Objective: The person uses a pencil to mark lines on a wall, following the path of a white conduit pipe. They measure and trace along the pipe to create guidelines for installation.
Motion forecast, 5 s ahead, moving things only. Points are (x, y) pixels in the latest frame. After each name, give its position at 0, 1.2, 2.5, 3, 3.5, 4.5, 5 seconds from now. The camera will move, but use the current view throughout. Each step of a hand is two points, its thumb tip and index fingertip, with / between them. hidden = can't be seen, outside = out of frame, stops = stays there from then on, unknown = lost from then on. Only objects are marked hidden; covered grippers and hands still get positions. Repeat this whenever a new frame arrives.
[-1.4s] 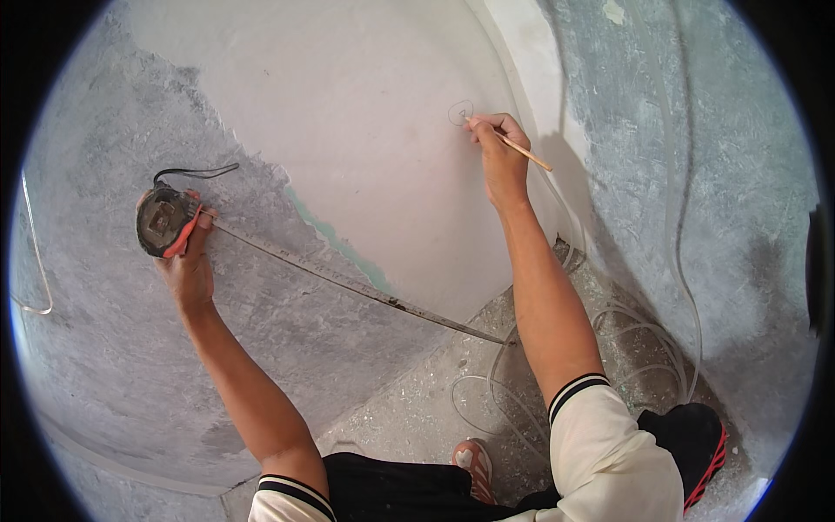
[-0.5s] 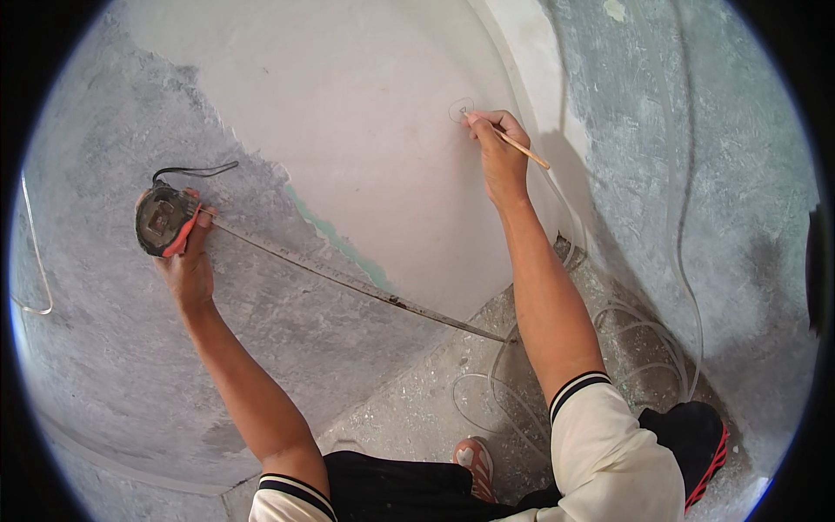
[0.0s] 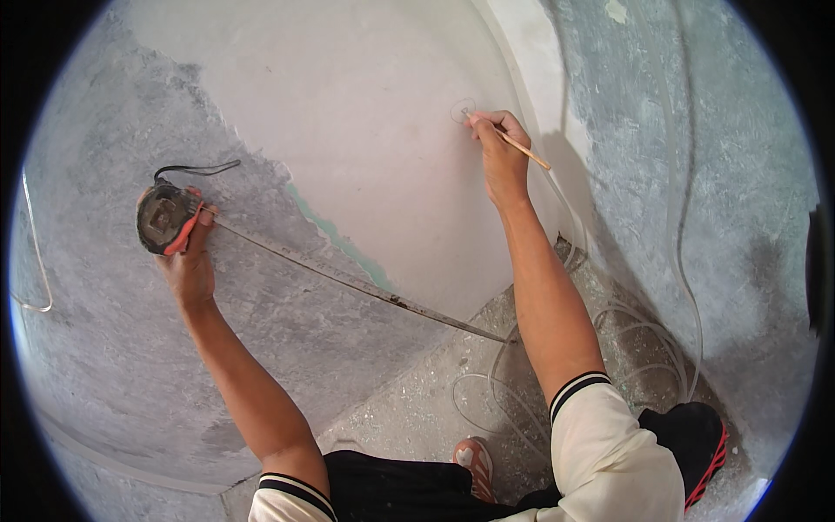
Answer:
black and red tape measure: (168, 217) (154, 224) (331, 128) (277, 200) (443, 324) (557, 401) (557, 401)
wooden pencil: (515, 145) (463, 322) (593, 223) (605, 254) (650, 257) (607, 386) (501, 491)
left hand: (207, 215)/(169, 188) (186, 219)/(157, 197) (346, 207)/(317, 124) (300, 217)/(242, 108) (318, 232)/(263, 124) (526, 437)/(537, 406) outside/(365, 519)
right hand: (475, 120)/(473, 121) (445, 336)/(446, 328) (541, 213)/(530, 206) (536, 254)/(548, 234) (584, 246)/(596, 225) (553, 390)/(551, 388) (482, 511)/(481, 510)

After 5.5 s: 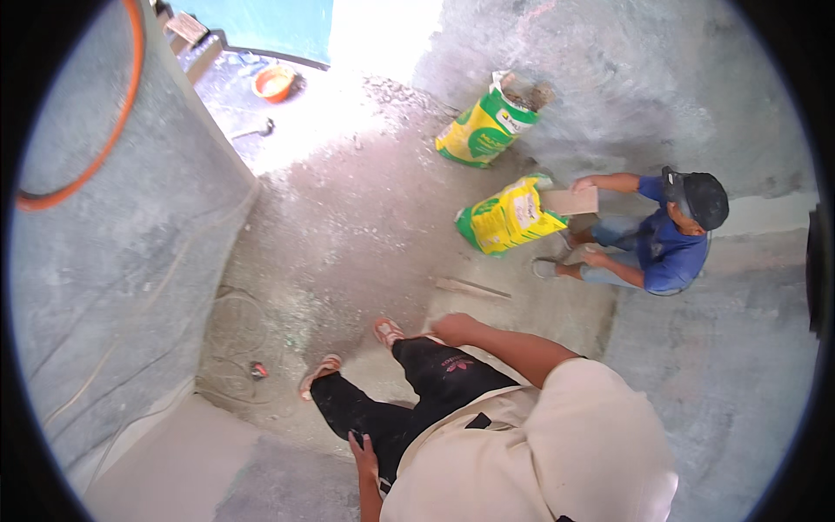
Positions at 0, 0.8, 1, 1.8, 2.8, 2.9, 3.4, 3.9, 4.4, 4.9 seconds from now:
wooden pencil: (234, 389) (193, 340) (180, 321) hidden hidden hidden hidden hidden hidden (413, 475)
long clear plastic hose: (235, 339) (235, 339) (235, 339) (235, 339) hidden hidden hidden outside outside outside
left hand: (364, 435)/(349, 431) outside unknown
right hand: (432, 340)/(436, 337) (368, 298)/(366, 284) (194, 349)/(202, 329) unknown

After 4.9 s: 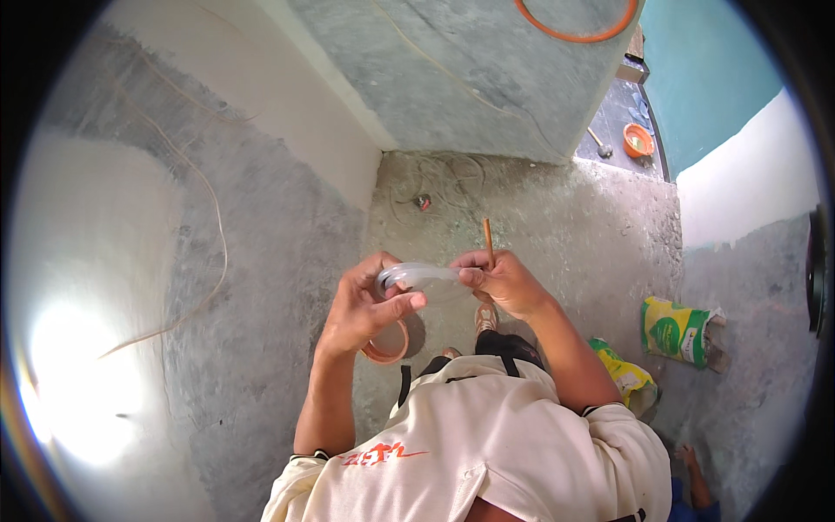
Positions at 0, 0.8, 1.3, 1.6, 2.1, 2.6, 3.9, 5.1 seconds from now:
wooden pencil: (488, 243) (472, 402) (508, 402) (462, 419) (431, 429) (578, 355) (370, 472) (745, 208)
long clear plastic hose: (424, 274) (498, 358) (540, 357) (468, 365) (407, 376) (331, 384) (295, 347) (287, 408)
left hand: (413, 285)/(403, 283) (422, 375)/(424, 364) (438, 381)/(434, 361) (411, 432)/(408, 407) (387, 451)/(388, 433) (229, 482)/(219, 459) outside outside
right hand: (462, 266)/(452, 274) (452, 408)/(441, 402) (482, 413)/(473, 403) (438, 435)/(426, 433) (409, 455)/(403, 449) (553, 355)/(539, 349) (359, 488)/(358, 473) (710, 192)/(695, 191)

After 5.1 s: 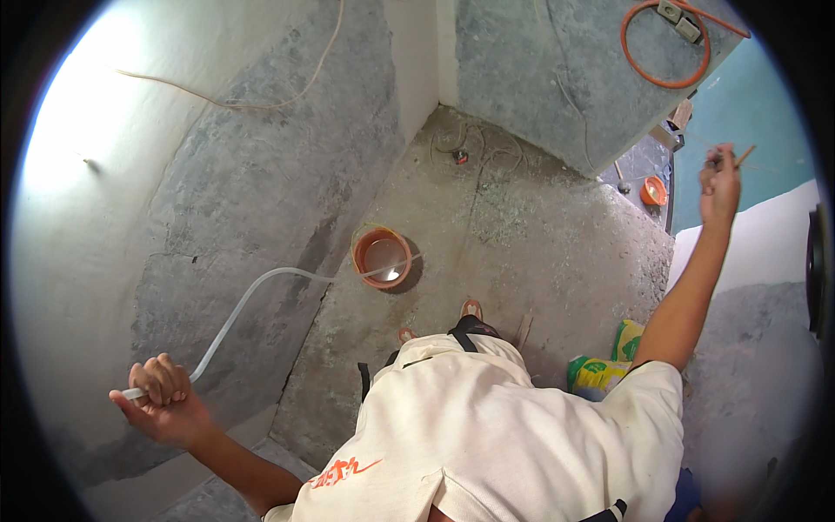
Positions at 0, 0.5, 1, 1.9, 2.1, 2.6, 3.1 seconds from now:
wooden pencil: (742, 158) (746, 134) (716, 140) (464, 238) (393, 277) (419, 260) (437, 216)
long clear plastic hose: (280, 271) (246, 270) (244, 309) (268, 351) (270, 387) (279, 408) (266, 411)
left hand: (111, 396)/(154, 403) (100, 489)/(123, 478) (112, 512)/(127, 499) unknown
right hand: (724, 144)/(715, 145) (732, 122)/(726, 127) (704, 133)/(697, 138) (454, 243)/(454, 246) (391, 281)/(392, 287) (405, 279)/(404, 271) (426, 222)/(429, 222)

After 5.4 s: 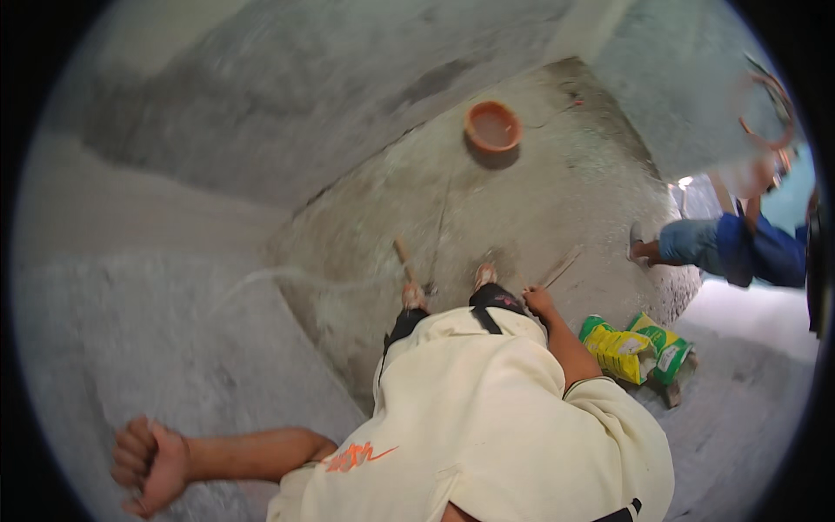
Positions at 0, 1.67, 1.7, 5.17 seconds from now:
wooden pencil: hidden (483, 358) (478, 354) (260, 262)
long clear plastic hose: (280, 274) (269, 361) (263, 360) (246, 257)
left hand: (126, 495)/(144, 477) (134, 519)/(150, 503) (133, 517)/(149, 500) (172, 263)/(182, 258)
right hand: (521, 293)/(523, 297) (477, 363)/(476, 365) (475, 363)/(475, 365) (257, 272)/(257, 275)

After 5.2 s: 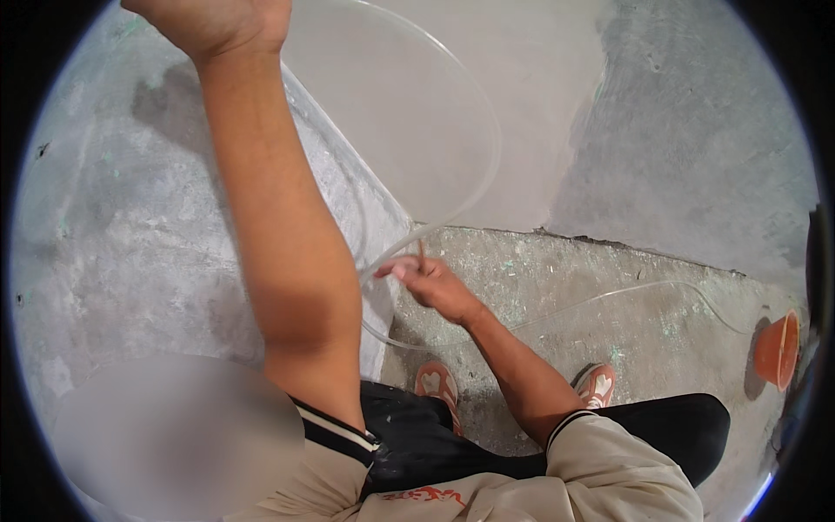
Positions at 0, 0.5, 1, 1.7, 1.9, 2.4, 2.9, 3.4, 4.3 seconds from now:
wooden pencil: (421, 254) (501, 246) (551, 242) (460, 160) (461, 159) (442, 146) (457, 143) (451, 147) (430, 160)
long clear plastic hose: (437, 224) (498, 307) (504, 286) (455, 88) (463, 78) (399, 94) (424, 88) (420, 79) (407, 75)
right hand: (396, 273)/(384, 272) (484, 338)/(482, 331) (549, 263)/(555, 258) (439, 158)/(424, 159) (439, 156)/(426, 156) (420, 151)/(411, 157) (422, 145)/(424, 155) (417, 152)/(425, 152) (423, 160)/(432, 160)

